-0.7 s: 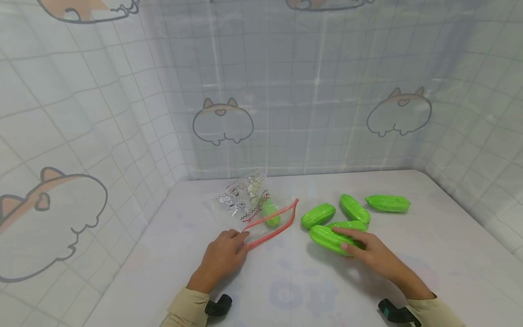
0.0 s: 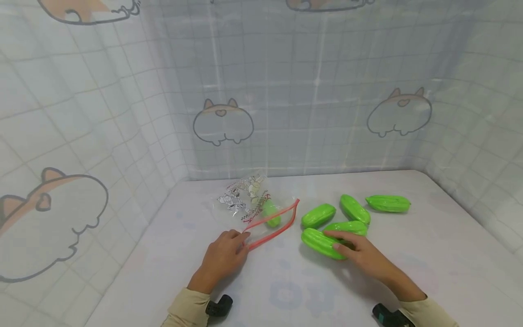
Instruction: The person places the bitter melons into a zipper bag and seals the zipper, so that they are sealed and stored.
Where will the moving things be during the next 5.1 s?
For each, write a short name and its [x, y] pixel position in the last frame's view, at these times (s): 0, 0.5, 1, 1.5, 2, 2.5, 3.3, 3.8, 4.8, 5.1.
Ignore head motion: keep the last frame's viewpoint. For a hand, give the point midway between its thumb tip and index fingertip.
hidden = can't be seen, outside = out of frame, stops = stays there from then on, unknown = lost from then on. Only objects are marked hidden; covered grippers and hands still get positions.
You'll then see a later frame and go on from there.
green toy bitter melon: [324, 243] [309, 243] [296, 235] [290, 234] [283, 232] [280, 232] [272, 227] [268, 226] stops
right hand: [318, 241] [303, 243] [292, 238] [285, 236] [277, 235] [271, 235] [264, 231] [261, 229] [263, 249] [261, 252]

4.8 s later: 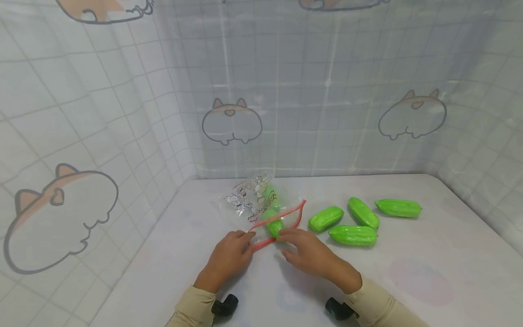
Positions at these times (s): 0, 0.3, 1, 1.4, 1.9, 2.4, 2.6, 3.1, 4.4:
green toy bitter melon: [275, 224] [275, 224] [275, 217] [274, 213] stops
right hand: [269, 249] [267, 252] [266, 246] [266, 242] [264, 241] [267, 244] [271, 245] [281, 246] [328, 233]

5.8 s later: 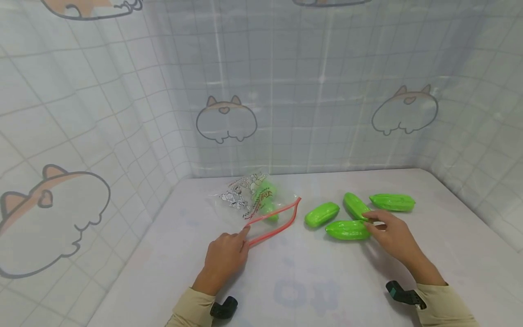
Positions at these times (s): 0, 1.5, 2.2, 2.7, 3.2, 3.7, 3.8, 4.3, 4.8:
green toy bitter melon: [350, 230] [351, 231] [348, 229] [347, 226] [346, 226] [344, 224] [344, 223] [337, 224] [330, 226]
right hand: [355, 222] [349, 232] [344, 231] [344, 229] [343, 229] [341, 226] [340, 225] [333, 225] [326, 226]

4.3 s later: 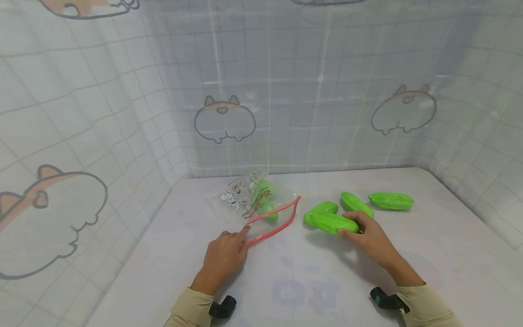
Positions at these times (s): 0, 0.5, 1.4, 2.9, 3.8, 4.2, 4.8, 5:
green toy bitter melon: [336, 223] [329, 225] [297, 228] [282, 224] [273, 224] stops
right hand: [332, 224] [325, 225] [296, 228] [276, 226] [267, 229] [264, 226] [270, 236] [270, 244]

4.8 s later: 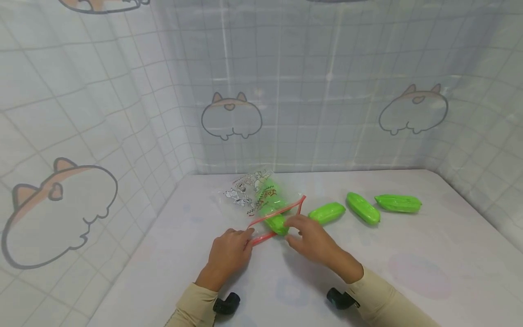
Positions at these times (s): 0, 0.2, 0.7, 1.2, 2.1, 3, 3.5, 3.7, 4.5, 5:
green toy bitter melon: [275, 222] [275, 222] [274, 220] [267, 217] stops
right hand: [275, 235] [275, 243] [271, 243] [264, 240] [258, 237] [276, 228] [289, 219] [297, 214] [325, 203] [325, 207]

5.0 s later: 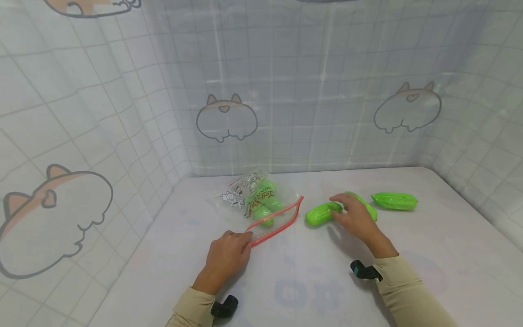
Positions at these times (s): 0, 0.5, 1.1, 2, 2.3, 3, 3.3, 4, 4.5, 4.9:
right hand: [322, 207] [318, 211] [321, 212] [321, 212] [322, 212] [321, 214] [320, 213] [318, 212] [316, 213] [313, 216]

